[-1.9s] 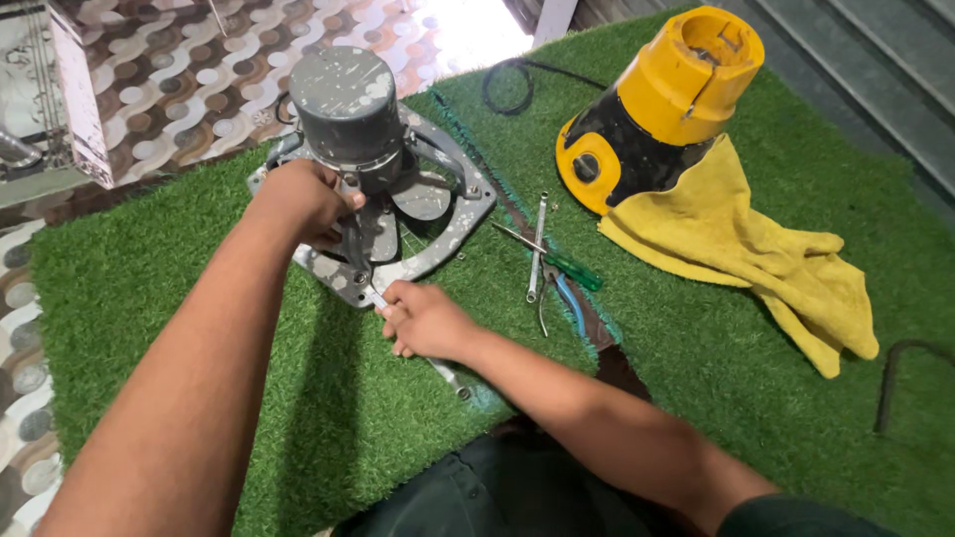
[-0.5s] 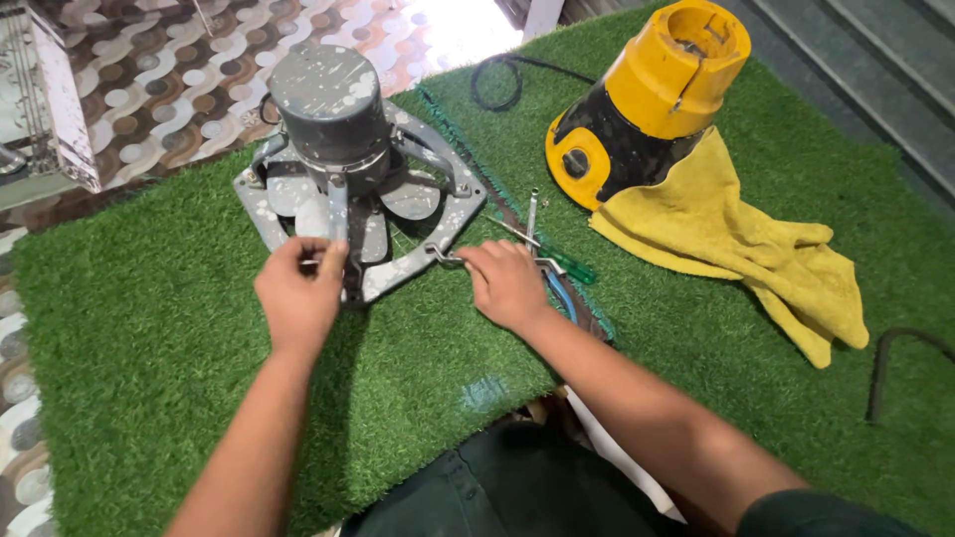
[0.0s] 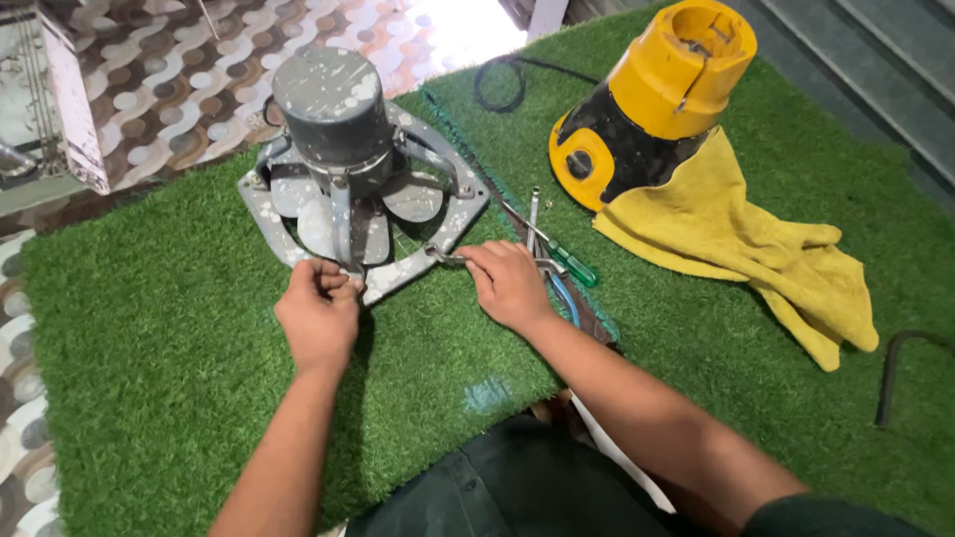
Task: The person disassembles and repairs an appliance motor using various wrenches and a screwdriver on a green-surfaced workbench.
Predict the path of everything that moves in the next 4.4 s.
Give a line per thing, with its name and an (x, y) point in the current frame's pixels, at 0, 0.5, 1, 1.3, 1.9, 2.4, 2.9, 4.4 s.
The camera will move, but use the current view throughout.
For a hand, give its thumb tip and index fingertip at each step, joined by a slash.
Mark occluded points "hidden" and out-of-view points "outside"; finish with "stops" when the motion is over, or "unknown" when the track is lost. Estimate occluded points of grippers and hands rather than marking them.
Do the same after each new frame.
long silver offset ring wrench: (495, 261) (509, 255) (512, 250) (520, 232) (493, 214) (493, 210) stops
left hand: (352, 280)/(336, 276) (371, 278)/(343, 286) (366, 279)/(333, 290) (363, 277)/(342, 279) (371, 272)/(338, 280) (367, 284)/(333, 285) (367, 287)/(328, 298) (358, 292)/(346, 306)
right hand: (471, 265)/(462, 254) (483, 253)/(472, 242) (489, 245)/(482, 234) (499, 223)/(501, 196) (457, 215)/(458, 183) (457, 218)/(457, 184) (457, 217)/(456, 183) (458, 210)/(456, 172)

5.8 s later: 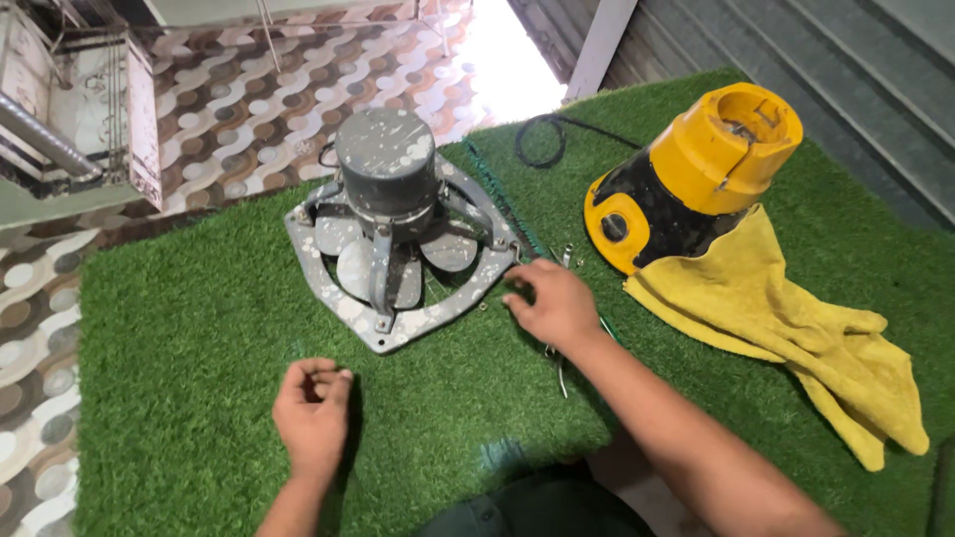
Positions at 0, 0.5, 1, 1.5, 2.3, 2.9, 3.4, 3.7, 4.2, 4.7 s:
grey paint-speckled exhaust fan with motor: (395, 227) (395, 231) (389, 236) (396, 246) (386, 248) (385, 235) (390, 234) (391, 241) (386, 238) (383, 238)
long silver offset ring wrench: (540, 292) (557, 270) (482, 221) (495, 237) (517, 262) (488, 219) (515, 334) (461, 400) (458, 390) (469, 300)
left hand: (345, 373)/(333, 367) (363, 221)/(341, 166) (328, 210)/(330, 199) (387, 274)/(345, 276) (375, 274)/(367, 265) (321, 248)/(302, 210) (315, 249)/(297, 210) (306, 242)/(306, 242) (342, 304)/(289, 227) (338, 291)/(301, 243)
right hand: (511, 300)/(513, 282) (540, 268)/(541, 264) (461, 220)/(465, 202) (437, 164)/(413, 138) (477, 260)/(483, 245) (460, 211)/(462, 186) (469, 291)/(459, 303) (427, 366)/(427, 375) (428, 355)/(419, 367) (440, 313)/(431, 308)

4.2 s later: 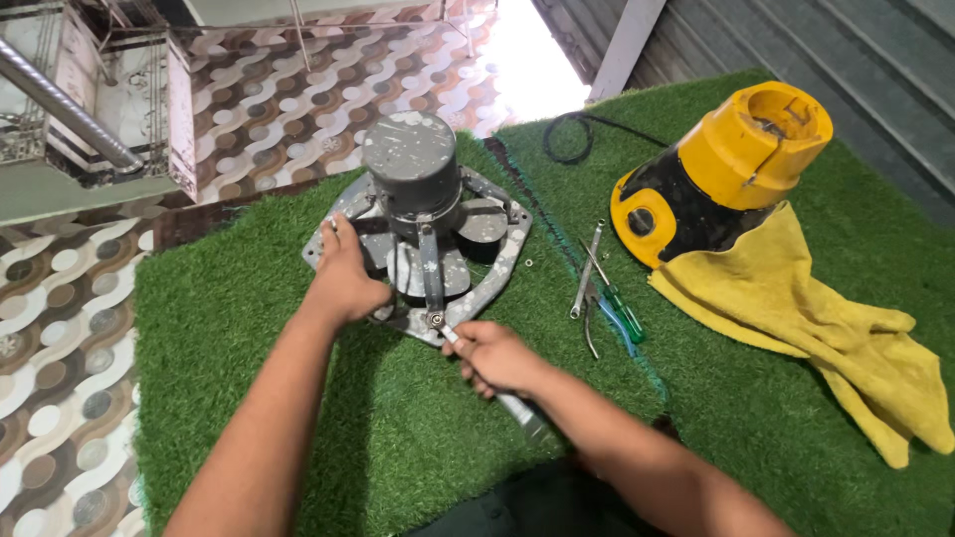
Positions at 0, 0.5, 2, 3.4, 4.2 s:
long silver offset ring wrench: (488, 376) (499, 290) (538, 276) (583, 289) (586, 287)
left hand: (379, 290)/(330, 215) (379, 277)/(345, 230) (431, 329)/(436, 288) (424, 334)/(435, 318) (442, 320)/(415, 318)
right hand: (460, 341)/(451, 352) (471, 301)/(462, 296) (504, 281)/(500, 274) (548, 290)/(546, 286) (553, 288)/(550, 284)

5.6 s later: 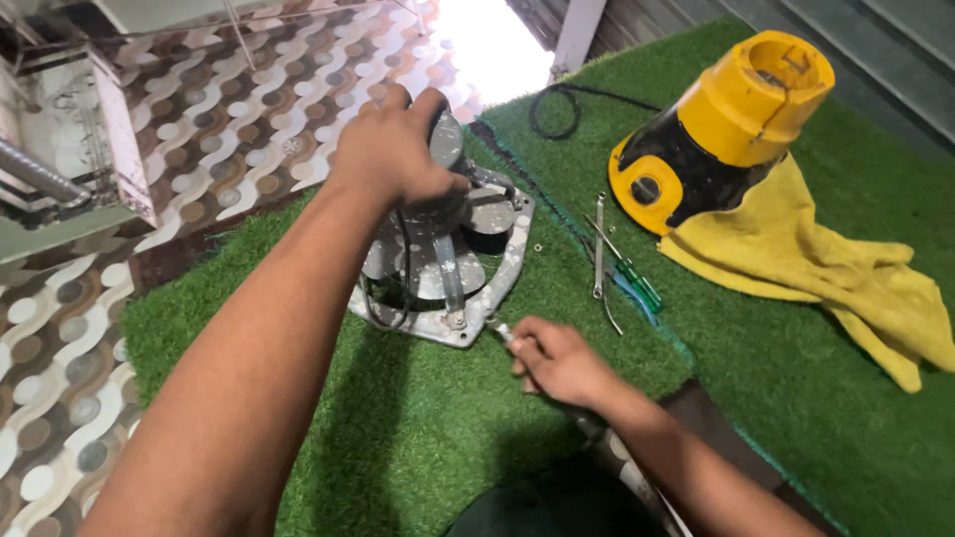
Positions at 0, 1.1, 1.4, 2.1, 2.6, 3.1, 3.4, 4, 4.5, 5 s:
long silver offset ring wrench: (543, 374) (503, 275) (517, 377) (491, 277) (505, 288) (506, 287) (517, 375) (505, 358) (536, 259) (553, 246)
right hand: (512, 341)/(514, 346) (473, 300)/(466, 296) (474, 337)/(474, 348) (465, 301)/(459, 299) (472, 310)/(463, 304) (470, 300)/(466, 298) (469, 334)/(476, 341) (468, 332)/(457, 339) (496, 269)/(492, 263) (436, 328)/(465, 321)

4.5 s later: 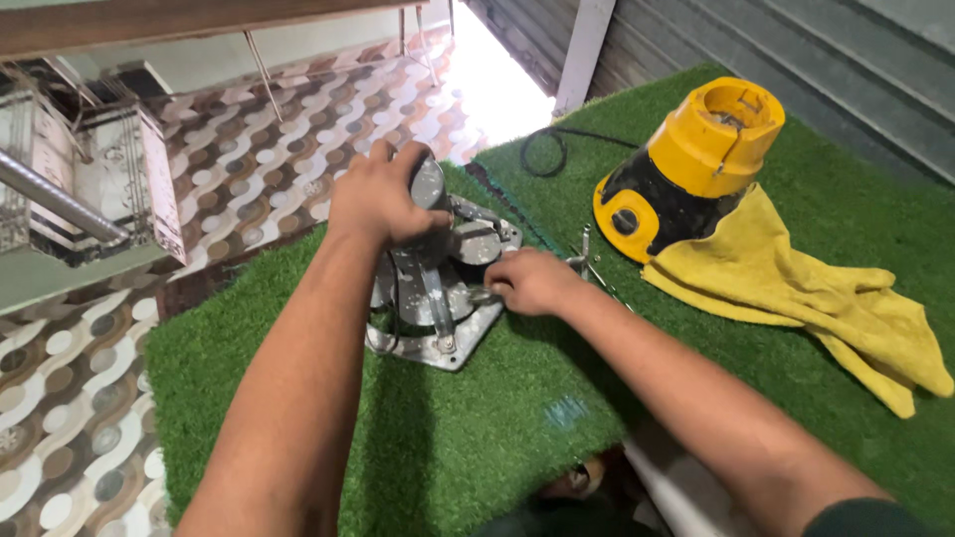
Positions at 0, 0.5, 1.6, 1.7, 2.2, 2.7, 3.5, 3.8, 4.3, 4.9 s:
right hand: (494, 292)/(491, 286) (438, 348)/(465, 342) (439, 349)/(458, 347) (441, 349)/(457, 345) (441, 359)/(465, 351) (447, 350)/(455, 343) (455, 335)/(444, 310) (459, 339)/(444, 310) (458, 335)/(446, 310) (439, 359)/(444, 319)

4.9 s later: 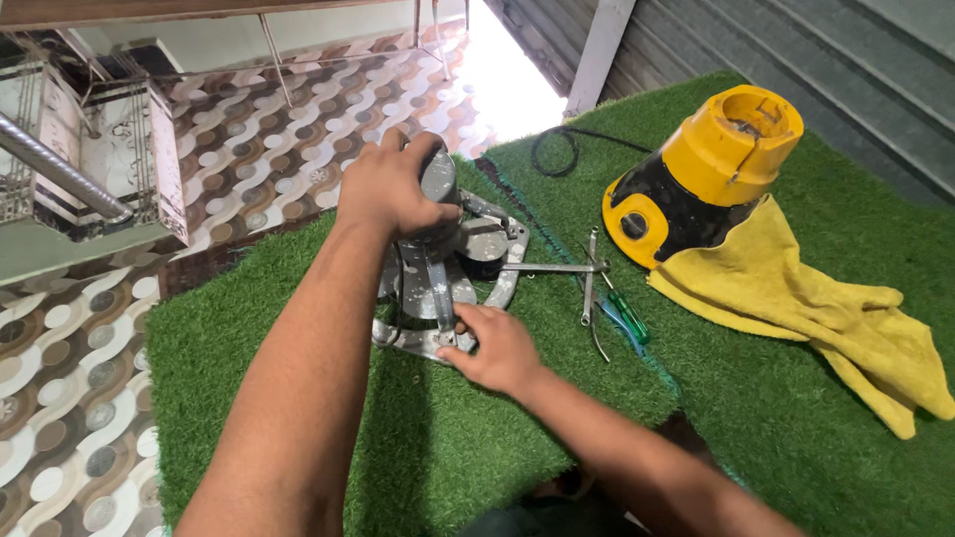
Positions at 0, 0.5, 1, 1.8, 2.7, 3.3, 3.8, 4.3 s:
long silver offset ring wrench: (551, 267) (551, 267) (551, 267) (551, 267) (567, 244) (594, 240) stops
left hand: (450, 217)/(432, 141) (448, 217)/(430, 141) (446, 216)/(428, 141) (447, 217)/(431, 143) (447, 215)/(419, 131) (425, 248)/(366, 183) (389, 292)/(361, 213) (357, 301)/(322, 293)
right hand: (441, 353)/(448, 313) (437, 343)/(457, 319) (445, 347)/(438, 331) (515, 312)/(516, 307) (551, 244)/(549, 238) (475, 268)/(479, 265) (432, 251)/(450, 155) (394, 237)/(417, 101)

